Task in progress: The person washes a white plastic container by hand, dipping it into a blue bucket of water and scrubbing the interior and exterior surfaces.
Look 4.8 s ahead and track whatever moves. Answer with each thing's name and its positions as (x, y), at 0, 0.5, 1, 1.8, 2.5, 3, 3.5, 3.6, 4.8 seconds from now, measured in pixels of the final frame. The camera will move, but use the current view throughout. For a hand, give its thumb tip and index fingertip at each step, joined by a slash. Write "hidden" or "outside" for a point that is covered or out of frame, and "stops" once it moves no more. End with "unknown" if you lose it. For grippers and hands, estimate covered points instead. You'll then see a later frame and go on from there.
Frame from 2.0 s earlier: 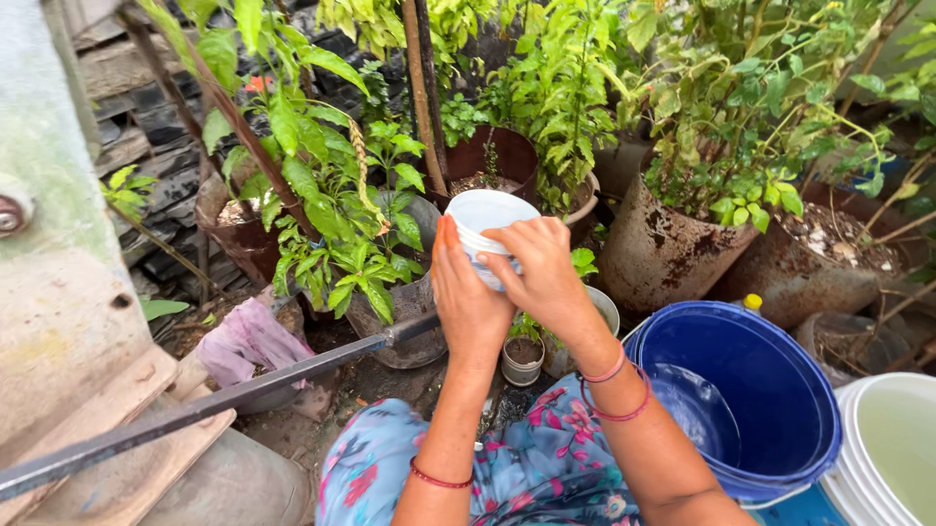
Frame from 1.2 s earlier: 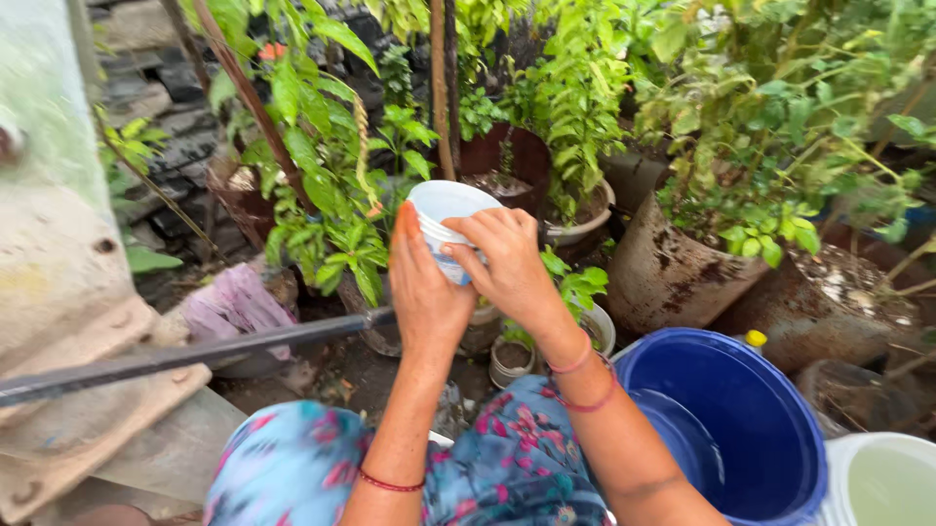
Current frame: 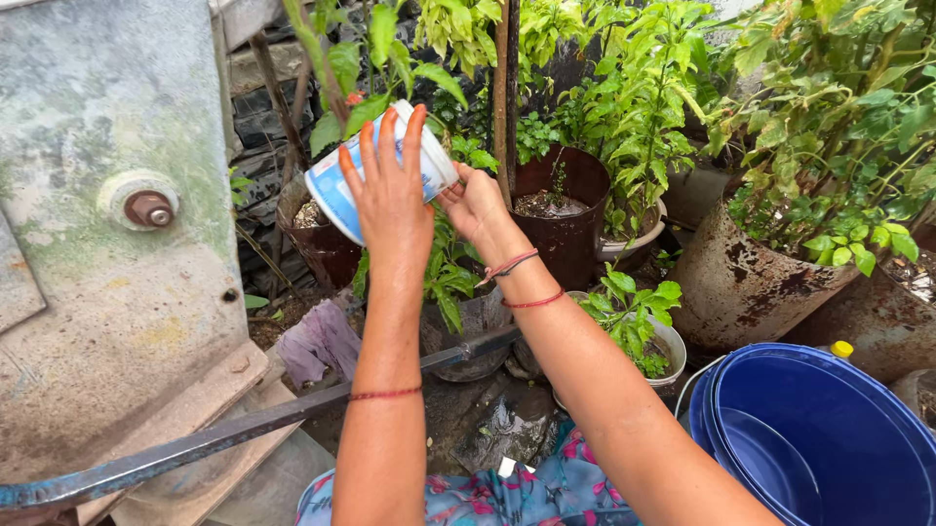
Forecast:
small white plastic tub with blue label: (380, 172) (396, 152) (390, 159) (397, 147) (399, 146) stops
left hand: (401, 194)/(415, 108) (427, 174)/(438, 83) (418, 161)/(442, 94) (424, 154)/(451, 88) (436, 159)/(459, 93) (434, 164)/(460, 96) (437, 161)/(462, 98) (438, 163)/(463, 99) (448, 165)/(472, 105)
right hand: (460, 166)/(443, 161) (464, 153)/(447, 142) (457, 151)/(438, 143) (464, 138)/(444, 129) (477, 153)/(461, 144) (478, 150)/(459, 142) (471, 145)/(451, 137) stops

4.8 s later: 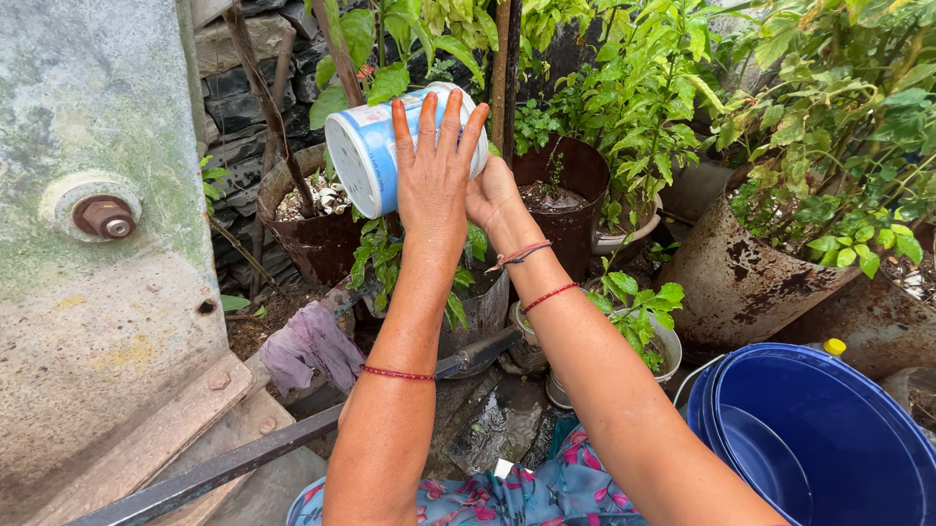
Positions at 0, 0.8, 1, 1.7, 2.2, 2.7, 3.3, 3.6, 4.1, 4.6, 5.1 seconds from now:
small white plastic tub with blue label: (405, 149) (407, 149) (428, 148) (775, 348) (743, 478) (736, 469) (783, 320) (636, 236) (437, 152) (404, 147) (406, 144)
left hand: (453, 164)/(482, 98) (450, 171)/(486, 101) (461, 172)/(498, 98) (738, 341)/(741, 265) (776, 405)/(787, 353) (755, 423)/(769, 381) (774, 384)/(735, 286) (669, 285)/(628, 197) (475, 198)/(483, 68) (428, 183)/(464, 79) (430, 168)/(470, 79)
right hand: (474, 138)/(447, 129) (486, 132)/(458, 131) (514, 128)/(478, 130) (772, 329)/(786, 316) (725, 454)/(721, 439) (714, 433)/(715, 428) (780, 331)/(773, 313) (658, 263)/(654, 234) (529, 141)/(507, 135) (496, 152)/(475, 151) (489, 145)/(465, 139)

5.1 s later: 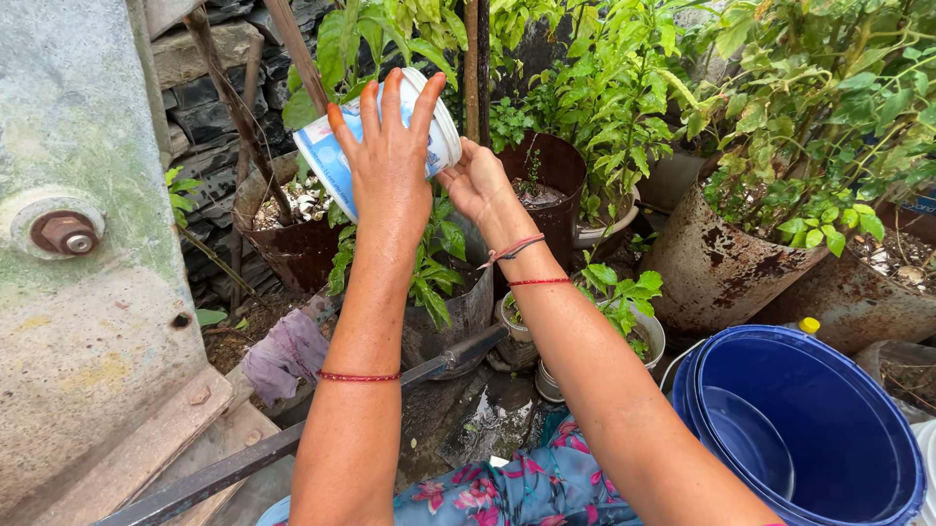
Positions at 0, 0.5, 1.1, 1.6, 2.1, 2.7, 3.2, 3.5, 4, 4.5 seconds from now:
right hand: (463, 140)/(439, 136) (456, 135)/(432, 125) (448, 138)/(425, 126) (455, 140)/(432, 131) (454, 131)/(432, 119) (453, 127)/(426, 119) (443, 130)/(418, 121) (456, 132)/(426, 130) (462, 133)/(429, 130) (465, 135)/(430, 133)

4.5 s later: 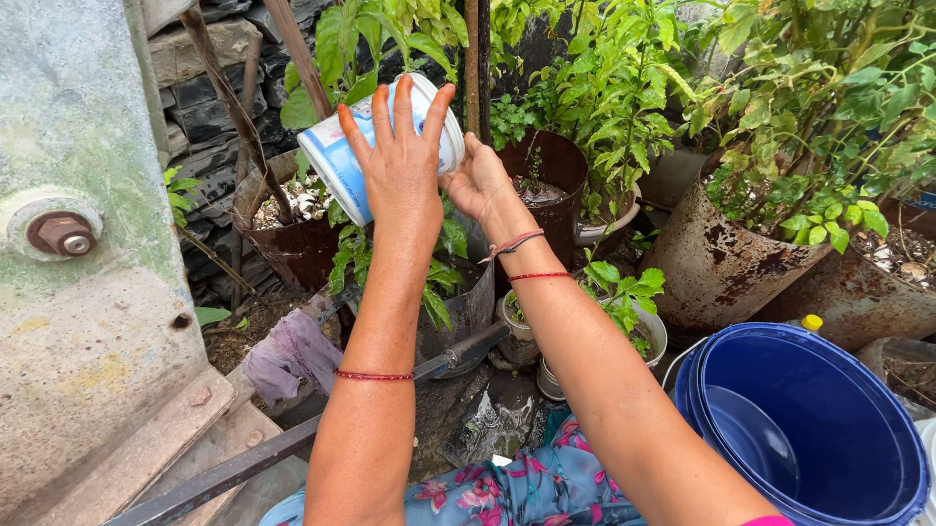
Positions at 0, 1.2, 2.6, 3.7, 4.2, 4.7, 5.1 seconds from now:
right hand: (469, 133)/(434, 131) (455, 153)/(436, 142) (463, 143)/(439, 140) (459, 140)/(438, 135) (470, 145)/(443, 145) (460, 142)/(437, 137) (457, 138)/(434, 129)

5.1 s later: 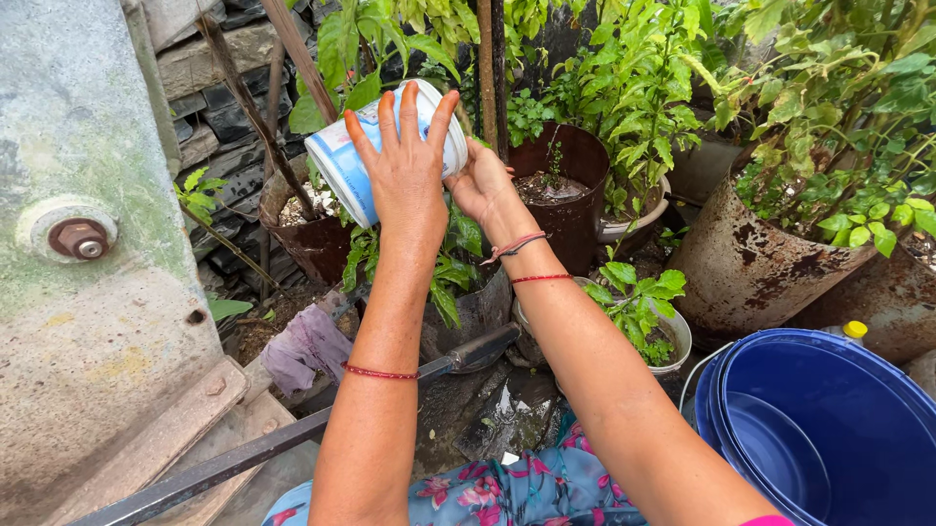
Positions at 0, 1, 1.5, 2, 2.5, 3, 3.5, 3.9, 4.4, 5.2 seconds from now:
small white plastic tub with blue label: (386, 152) (385, 153) (385, 154) (430, 148) (517, 161) (525, 159) (564, 170) (605, 190) (618, 196) (646, 196)
left hand: (425, 168)/(449, 90) (422, 172)/(449, 91) (419, 175)/(451, 91) (462, 162)/(496, 84) (535, 188)/(592, 112) (550, 179)/(601, 105) (589, 185)/(645, 116) (627, 204)/(689, 142) (623, 223)/(701, 161) (658, 230)/(744, 172)
right hand: (464, 139)/(441, 130) (459, 135)/(435, 127) (463, 137)/(439, 133) (505, 143)/(480, 141) (549, 191)/(537, 178) (561, 188)/(547, 168) (587, 188)/(572, 169) (629, 212)/(613, 197) (645, 223)/(632, 213) (650, 248)/(646, 238)

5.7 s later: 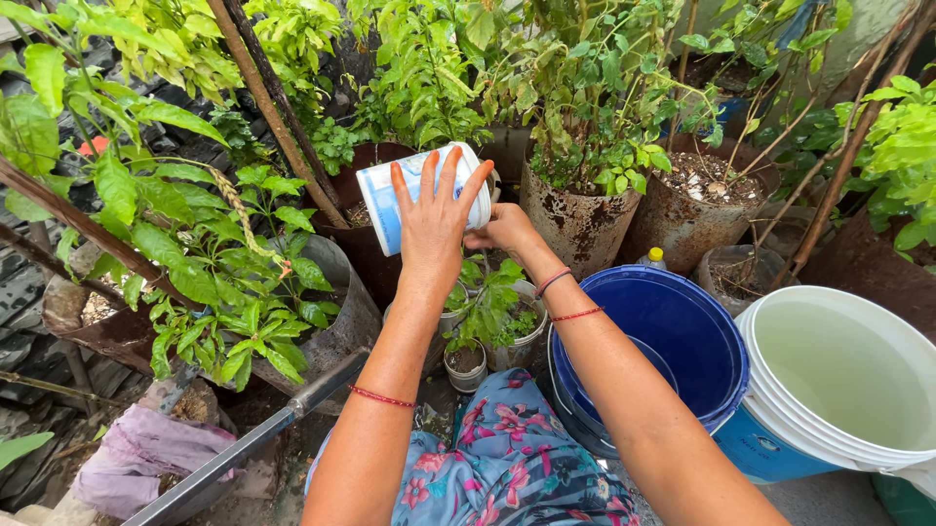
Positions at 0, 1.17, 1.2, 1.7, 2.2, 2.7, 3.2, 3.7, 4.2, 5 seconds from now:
small white plastic tub with blue label: (424, 197) (410, 190) (411, 190) (435, 193) (460, 207) (643, 329) (620, 386) (604, 366) (616, 289) (431, 207)
left hand: (449, 229)/(486, 159) (430, 220)/(475, 164) (432, 220)/(478, 164) (454, 221)/(501, 171) (485, 228)/(517, 167) (626, 347)/(615, 299) (617, 390)/(602, 357) (618, 384)/(604, 344) (621, 320)/(578, 272) (444, 239)/(458, 179)
right hand: (475, 228)/(469, 223) (464, 223)/(456, 215) (463, 224)/(455, 215) (483, 221)/(478, 200) (503, 238)/(496, 216) (627, 326)/(626, 304) (608, 353)/(599, 344) (606, 345)/(601, 330) (593, 292)/(596, 274) (506, 221)/(502, 218)

